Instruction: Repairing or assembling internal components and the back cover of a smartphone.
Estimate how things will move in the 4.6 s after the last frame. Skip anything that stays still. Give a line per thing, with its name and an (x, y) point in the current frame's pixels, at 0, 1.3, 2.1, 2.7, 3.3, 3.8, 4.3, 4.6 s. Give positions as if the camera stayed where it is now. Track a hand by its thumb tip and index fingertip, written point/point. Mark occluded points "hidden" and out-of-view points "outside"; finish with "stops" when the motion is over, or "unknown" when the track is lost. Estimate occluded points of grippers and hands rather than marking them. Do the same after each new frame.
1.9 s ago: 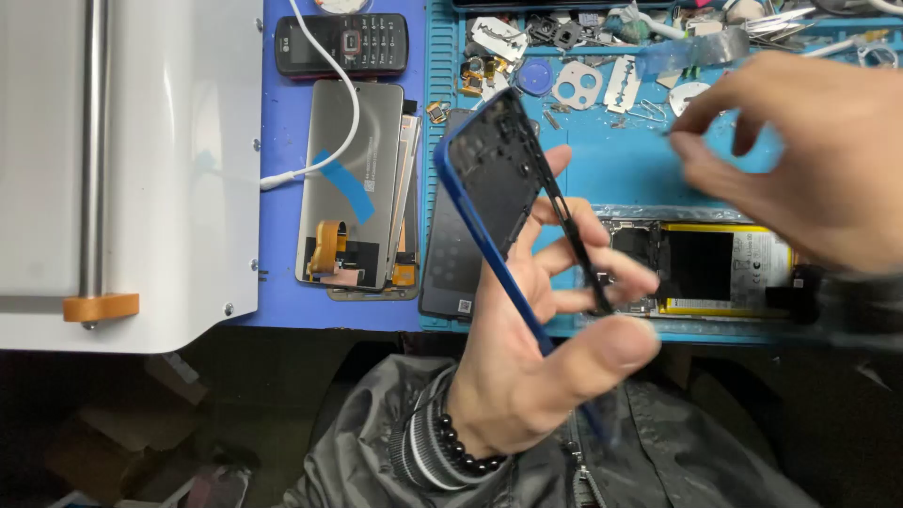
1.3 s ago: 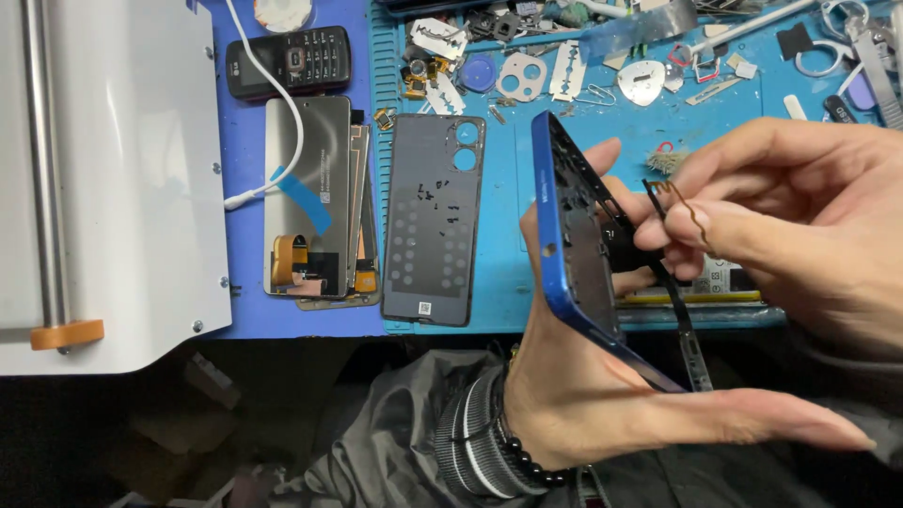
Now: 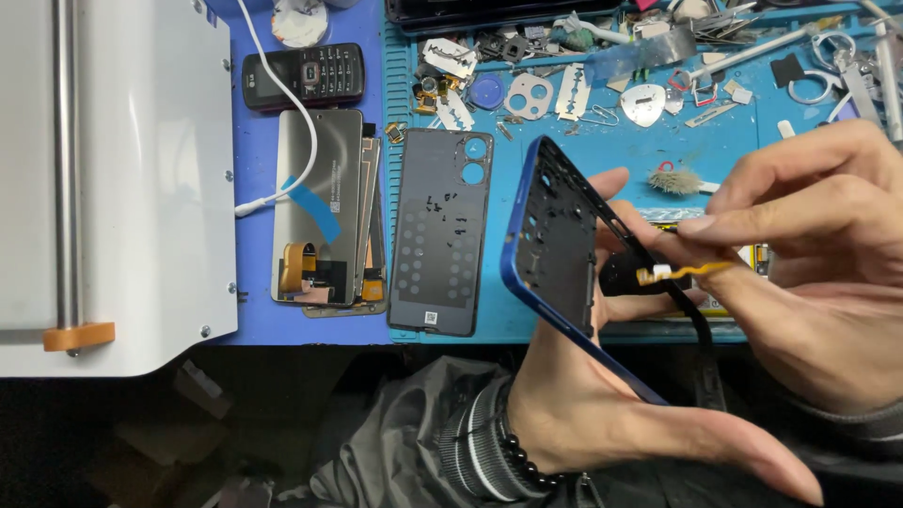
blue phone midframe: (600, 282) (726, 327) (719, 366) (726, 362) (732, 368) (734, 372) (744, 379) (743, 379)
side button with orange flex cable: (691, 270) (712, 273) (786, 333) (739, 333) (821, 330) (716, 351) (731, 366) (722, 356)
left hand: (734, 450)/(622, 179) (640, 285)/(668, 250) (653, 312)/(653, 296) (664, 301)/(663, 283) (671, 315)/(683, 304) (655, 326)/(635, 257) (676, 328)/(675, 323) (679, 319)/(675, 311)
right hand: (682, 252)/(723, 229) (738, 274)/(748, 259) (793, 304)/(757, 294) (791, 327)/(777, 287) (828, 276)/(781, 278) (761, 327)/(715, 304) (803, 348)/(747, 319) (783, 339)/(729, 320)

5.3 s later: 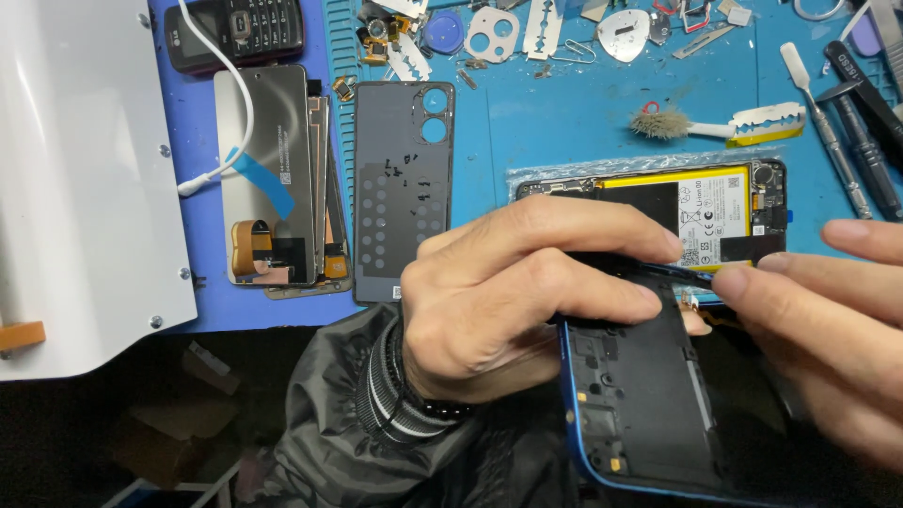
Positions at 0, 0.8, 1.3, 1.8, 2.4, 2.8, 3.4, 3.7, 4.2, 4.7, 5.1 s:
blue phone midframe: (734, 395) (734, 401) (753, 419) (758, 420) (741, 421) (726, 421) (710, 369) (721, 318) (717, 341) (708, 330) (716, 334)
side button with orange flex cable: (703, 298) (710, 311) (728, 317) (722, 326) (721, 330) (716, 330) (734, 346) (708, 269) (703, 295) stops
left hand: (662, 326)/(647, 311) (673, 341)/(642, 337) (669, 333)/(615, 364) (688, 341)/(625, 364) (664, 363)/(620, 366) (660, 370)/(609, 372) (627, 360)/(664, 330) (587, 271)/(608, 198) (675, 290)/(674, 287) (684, 306)/(677, 298) (678, 302)/(689, 288)
right hand: (771, 350)/(739, 353) (760, 349)/(728, 345) (847, 286)/(836, 260) (762, 316)/(762, 303) (791, 337)/(786, 314) (773, 308)/(781, 311) (802, 307)/(770, 329) (757, 263)/(750, 257) (753, 272)/(748, 267) (761, 266)/(745, 254) (782, 233)/(740, 163)

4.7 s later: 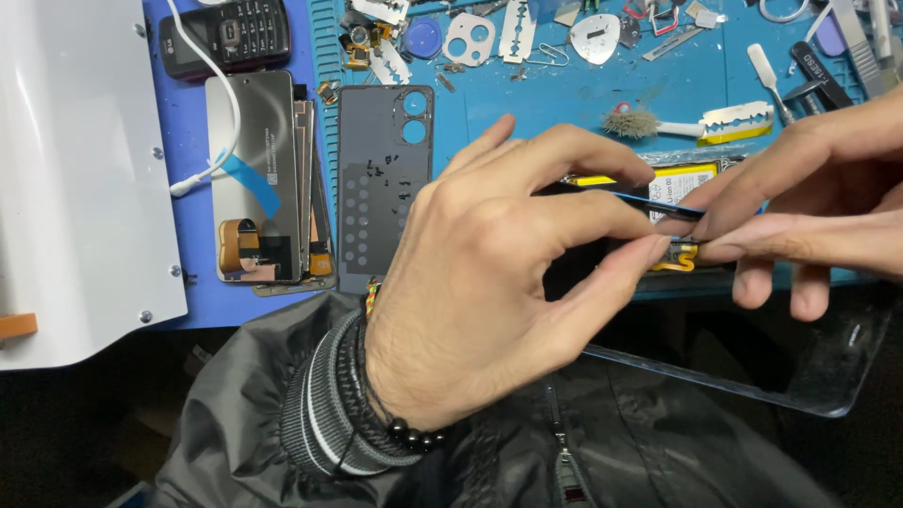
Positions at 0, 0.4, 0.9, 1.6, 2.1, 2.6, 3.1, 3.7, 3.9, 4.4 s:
blue phone midframe: (684, 296) (693, 302) (682, 293) (684, 312) (684, 314) (684, 312) (677, 318) (697, 328) (699, 332) (681, 341)
side button with orange flex cable: (677, 257) (680, 261) (664, 237) (661, 248) (663, 245) (665, 245) (676, 247) (691, 250) (685, 248) (687, 261)
left hand: (649, 254)/(643, 249) (642, 249)/(650, 233) (624, 229)/(618, 231) (668, 210)/(654, 214) (687, 175)/(671, 185) (701, 180)/(684, 190) (718, 175)/(693, 193) (710, 229)/(685, 245) (693, 201)/(666, 219) (693, 182)/(662, 201)
right hand: (740, 242)/(725, 232) (762, 213)/(719, 147) (732, 193)/(678, 164) (713, 205)/(657, 171) (709, 205)/(656, 172) (710, 202)/(657, 166) (697, 216)/(665, 187) (715, 220)/(673, 179) (722, 221)/(674, 173) (728, 240)/(699, 170)

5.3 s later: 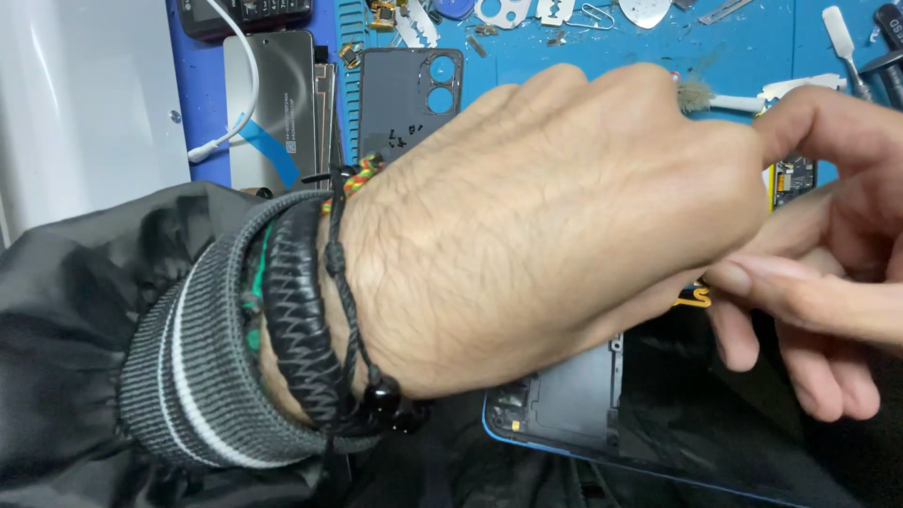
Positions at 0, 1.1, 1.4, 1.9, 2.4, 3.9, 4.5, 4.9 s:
blue phone midframe: (677, 378) (690, 360) (685, 369) (684, 375) (680, 374) (676, 378) (640, 375) (669, 369)
left hand: (770, 189)/(724, 218) (642, 257)/(606, 282) (626, 245)/(585, 272) (702, 239)/(649, 268) (713, 274)/(651, 305) (694, 200)/(627, 250) (724, 228)/(645, 273) (565, 158)/(515, 216)
right hand: (746, 279)/(726, 182) (754, 253)/(746, 185) (756, 259)/(746, 195) (742, 277)/(730, 210) (745, 276)/(725, 198) (741, 269)/(725, 206) (736, 281)/(707, 183) (746, 270)/(744, 179)

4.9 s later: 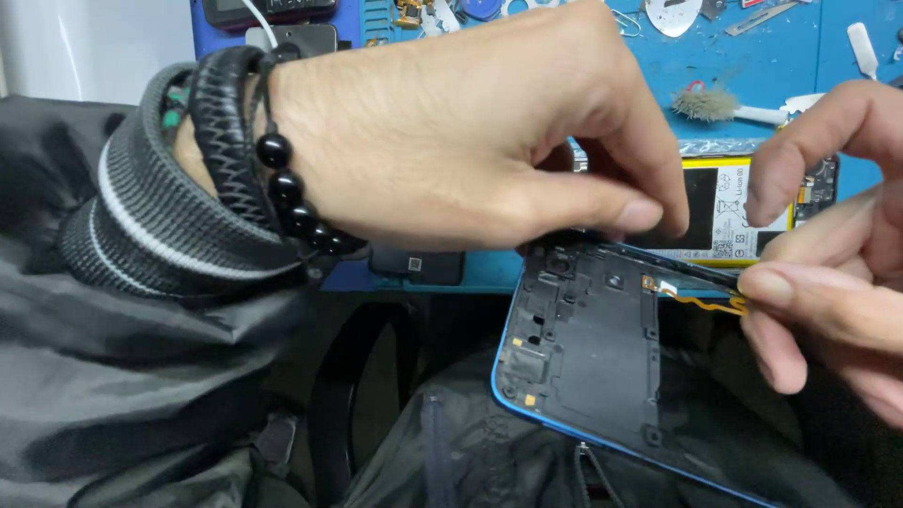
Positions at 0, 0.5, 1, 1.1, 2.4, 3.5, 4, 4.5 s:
blue phone midframe: (691, 374) (685, 379) (694, 357) (694, 357) (717, 266) (693, 234) (696, 260) (695, 355)
side button with orange flex cable: (705, 303) (706, 302) (684, 282) (680, 290) (731, 217) (648, 286) hidden hidden
left hand: (632, 150)/(568, 208) (678, 257)/(624, 282) (659, 242)/(619, 239) (667, 248)/(632, 236) (585, 335)/(570, 172) (565, 260)/(557, 143) (607, 237)/(609, 215) (658, 373)/(578, 321)
right hand: (775, 279)/(777, 189) (775, 278)/(782, 188) (745, 262)/(706, 193) (716, 270)/(688, 240) (854, 242)/(797, 190) (808, 328)/(788, 282) (727, 362)/(671, 313) (703, 355)/(672, 336)

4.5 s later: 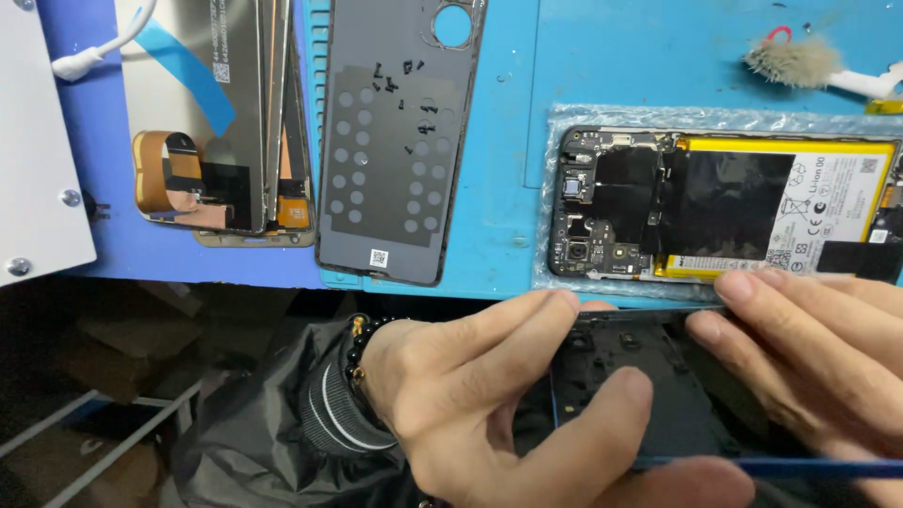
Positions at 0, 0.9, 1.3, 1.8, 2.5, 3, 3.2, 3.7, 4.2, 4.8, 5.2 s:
blue phone midframe: (748, 388) (749, 375) (741, 363) (756, 349) (752, 366) (745, 356) (748, 353) (749, 373) (866, 219) (858, 279) (755, 337)
side button with orange flex cable: hidden (680, 271) (674, 270) (679, 271) (678, 274) (670, 276) (669, 276) (667, 289) hidden hidden hidden
left hand: (730, 447)/(636, 383) (586, 365)/(601, 371) (566, 368)/(578, 359) (580, 285)/(595, 272) (598, 266)/(616, 298) (603, 287)/(619, 307) (608, 276)/(616, 300) (623, 290)/(630, 297) (615, 242)/(641, 242) (637, 260)/(662, 262) (606, 264)/(625, 262)
right hand: (725, 353)/(696, 334) (721, 304)/(703, 282) (722, 290)/(696, 261) (722, 285)/(706, 273) (722, 291)/(700, 290) (706, 299)/(689, 284) (711, 311)/(688, 283) (703, 321)/(682, 295) (639, 240)/(667, 221) (689, 277)/(679, 232) (702, 280)/(657, 259)

